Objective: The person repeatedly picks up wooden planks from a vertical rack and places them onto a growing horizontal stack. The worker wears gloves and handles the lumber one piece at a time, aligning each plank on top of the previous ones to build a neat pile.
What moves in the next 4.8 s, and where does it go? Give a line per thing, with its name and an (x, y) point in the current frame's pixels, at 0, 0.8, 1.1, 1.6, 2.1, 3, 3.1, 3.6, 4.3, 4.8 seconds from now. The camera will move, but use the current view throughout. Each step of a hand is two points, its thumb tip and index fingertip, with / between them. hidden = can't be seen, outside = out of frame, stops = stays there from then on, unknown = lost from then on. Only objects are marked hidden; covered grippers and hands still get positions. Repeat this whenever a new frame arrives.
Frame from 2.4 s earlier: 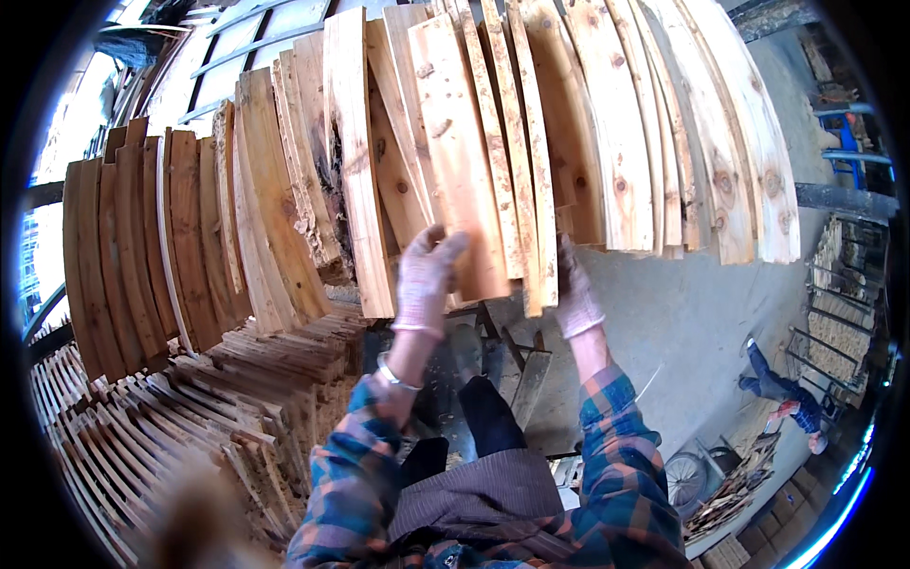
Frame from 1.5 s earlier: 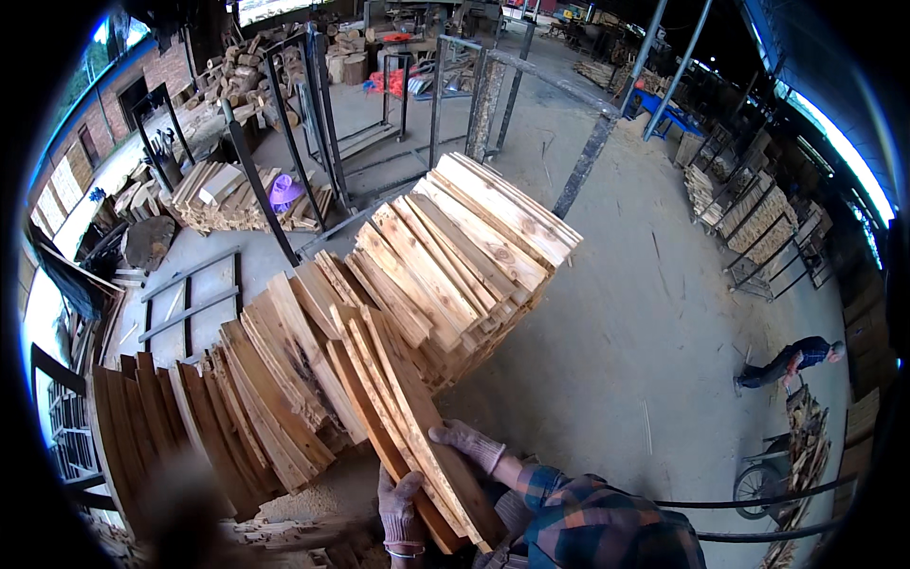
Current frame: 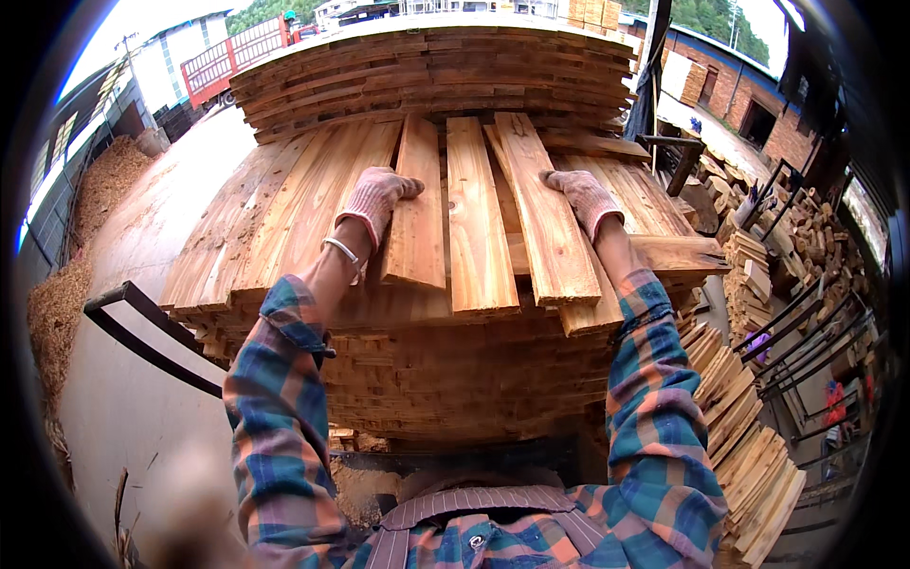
bundle of wooden planks: (491, 213) (435, 219) (478, 214) (478, 185) (498, 204) hidden hidden hidden hidden hidden
bundle of pale wooden planks: (725, 427) (725, 427) (725, 427) (725, 427) (725, 427) (725, 427) (725, 427) (725, 427) (752, 484) (761, 464)
left hand: (416, 183)/(410, 189) (354, 187)/(358, 193) (351, 187)/(353, 187) (421, 152)/(425, 146) (484, 300)/(473, 241) (649, 478)/(649, 463) (666, 482)/(665, 469) (716, 501)/(712, 488) (734, 494)/(721, 490) (734, 475)/(728, 481)
right hand: (552, 184)/(541, 180) (431, 189)/(470, 158) (486, 195)/(513, 180) (460, 165)/(457, 157) (539, 188)/(543, 187) (659, 515)/(645, 516) (671, 517)/(657, 517) (720, 539)/(711, 541) (727, 528)/(723, 530) (733, 489)/(738, 495)

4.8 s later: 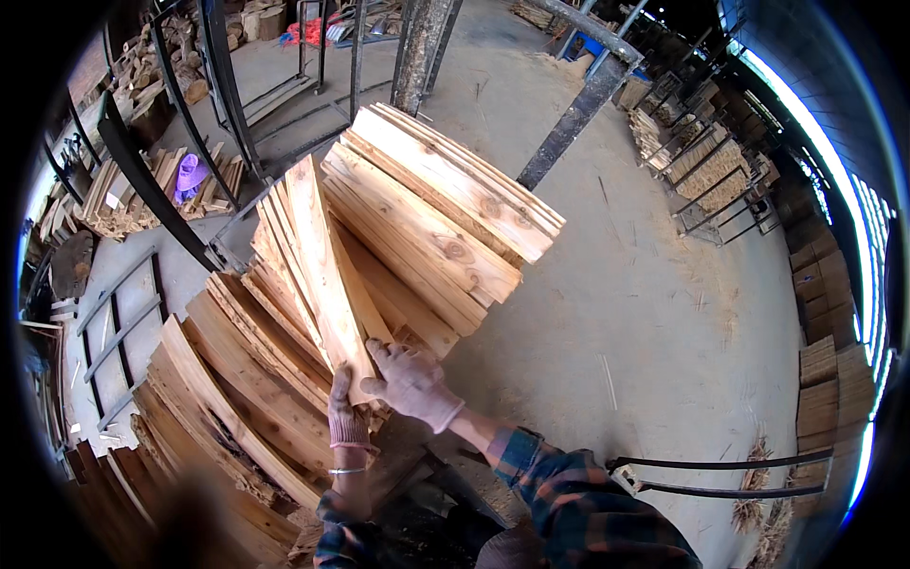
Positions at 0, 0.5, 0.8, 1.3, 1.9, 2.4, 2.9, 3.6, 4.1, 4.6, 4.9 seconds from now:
bundle of pale wooden planks: (320, 277) (342, 361) (375, 456) hidden hidden hidden hidden hidden hidden hidden hidden
left hand: (346, 366)/(358, 357) (356, 467)/(373, 447) (405, 544)/(396, 515) unknown
right hand: (379, 369)/(388, 330) (404, 415)/(400, 401) (420, 456)/(406, 452) unknown

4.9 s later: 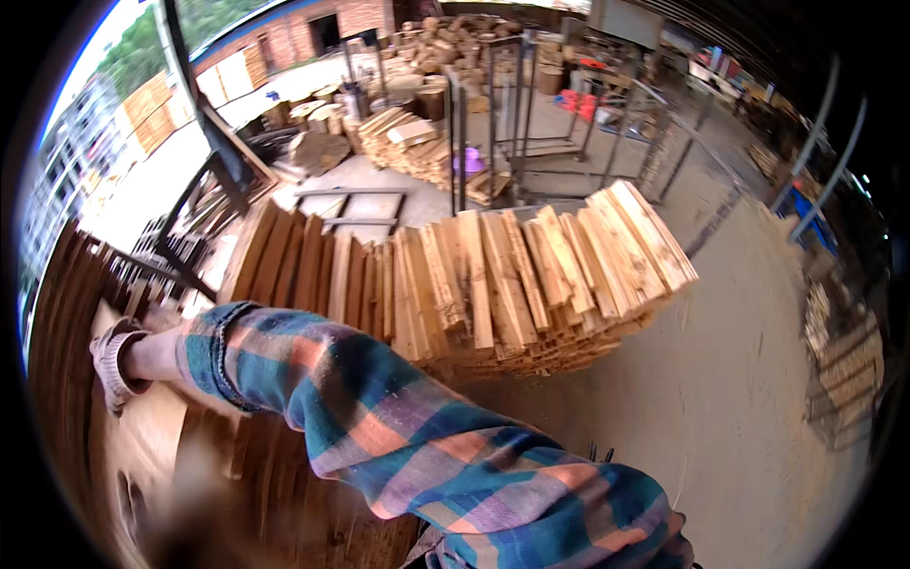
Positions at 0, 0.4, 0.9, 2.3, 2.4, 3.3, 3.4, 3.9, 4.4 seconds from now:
bundle of pale wooden planks: (142, 413) (151, 358) (181, 347) (210, 547) (219, 550) hidden hidden hidden hidden
left hand: (136, 474)/(122, 456) (148, 472)/(130, 463) (152, 467)/(134, 456) outside outside outside outside unknown
right hand: (127, 387)/(125, 358) (174, 316)/(167, 276) (175, 293)/(176, 289) (234, 467)/(200, 494) (245, 480)/(210, 506) (151, 526)/(107, 518) unknown

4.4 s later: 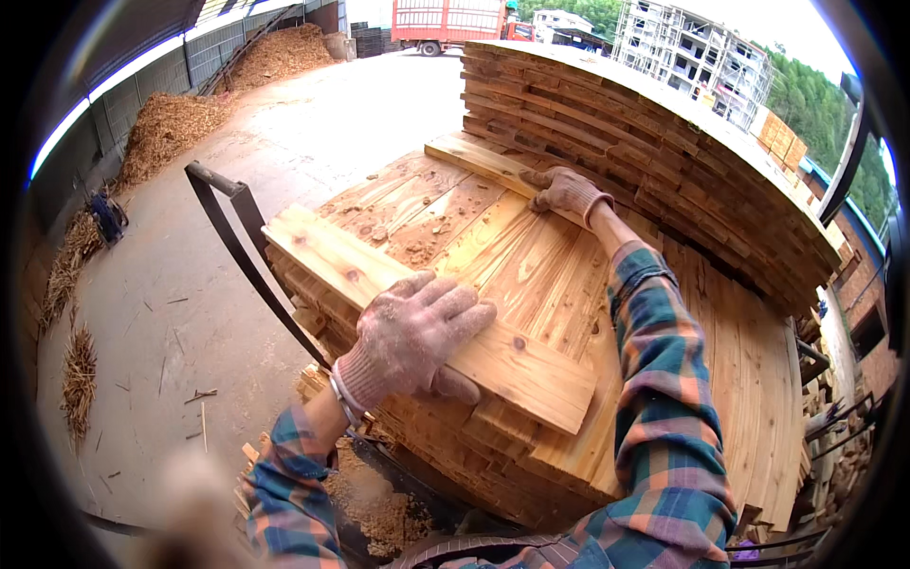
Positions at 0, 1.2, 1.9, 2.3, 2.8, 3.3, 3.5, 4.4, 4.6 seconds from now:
bundle of pale wooden planks: (427, 313) hidden hidden hidden hidden (434, 345) stops
small bundle of long wooden planks: hidden outside (695, 554) (698, 564) outside (773, 465) (611, 454) (572, 436) (638, 372)
left hand: (485, 396)/(487, 305) outside/(603, 568) (648, 560)/(652, 534) outside/(638, 553) outside outside/(746, 544) outside/(638, 528) (539, 459)/(556, 420) (681, 486)/(670, 425)
right hand: (538, 205)/(533, 173) outside (628, 562)/(625, 559) outside outside outside/(832, 483) (770, 523)/(814, 432) (697, 456)/(710, 351) (685, 401)/(695, 293)

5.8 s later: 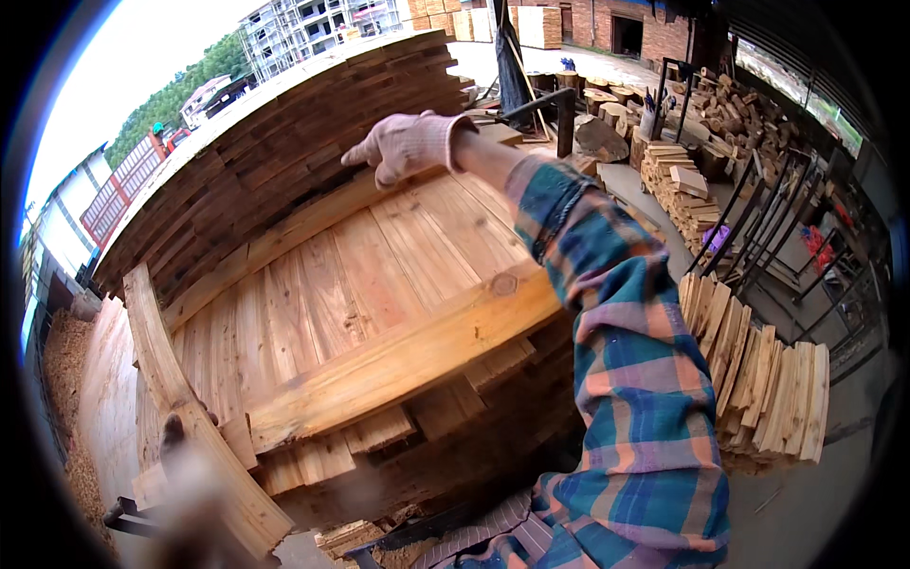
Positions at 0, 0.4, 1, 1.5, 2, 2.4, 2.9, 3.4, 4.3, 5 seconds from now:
small bundle of long wooden planks: (185, 405) (246, 366) hidden hidden hidden hidden hidden hidden hidden hidden
bundle of brown wooden planks: (573, 230) (573, 230) (573, 230) (573, 230) (573, 230) (573, 230) (573, 230) (564, 224) (596, 255) (631, 366)
left hand: (178, 425)/(199, 413) (231, 370)/(232, 320) (516, 363)/(488, 287) (680, 414)/(668, 403) (681, 400)/(677, 398) (614, 311)/(592, 317) (485, 204)/(473, 213) (500, 204)/(487, 215) (583, 254)/(569, 260) (618, 406)/(627, 401)
right hand: (387, 181)/(349, 158) (710, 325)/(715, 300) (653, 516)/(651, 518) (713, 441)/(710, 447) (698, 422)/(693, 422) (698, 400)/(698, 390) (646, 345)/(644, 337) (595, 278)/(589, 273) (614, 280)/(608, 282) (686, 345)/(660, 355)

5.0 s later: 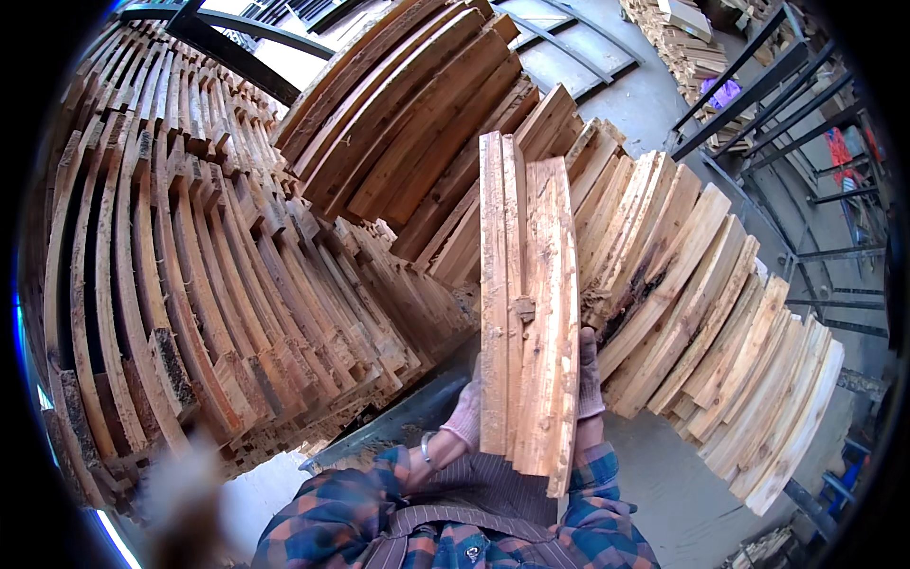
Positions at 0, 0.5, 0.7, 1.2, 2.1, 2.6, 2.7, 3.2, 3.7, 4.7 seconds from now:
bundle of brown wooden planks: (529, 306) (527, 354) (561, 335) (136, 490) (107, 438) (113, 427) (118, 393) (116, 439) stops
left hand: (476, 386)/(494, 379) (490, 397)/(495, 356) (494, 459)/(479, 365) unknown
right hand: (596, 337)/(548, 334) (554, 377)/(546, 360) (537, 389)/(521, 373) unknown

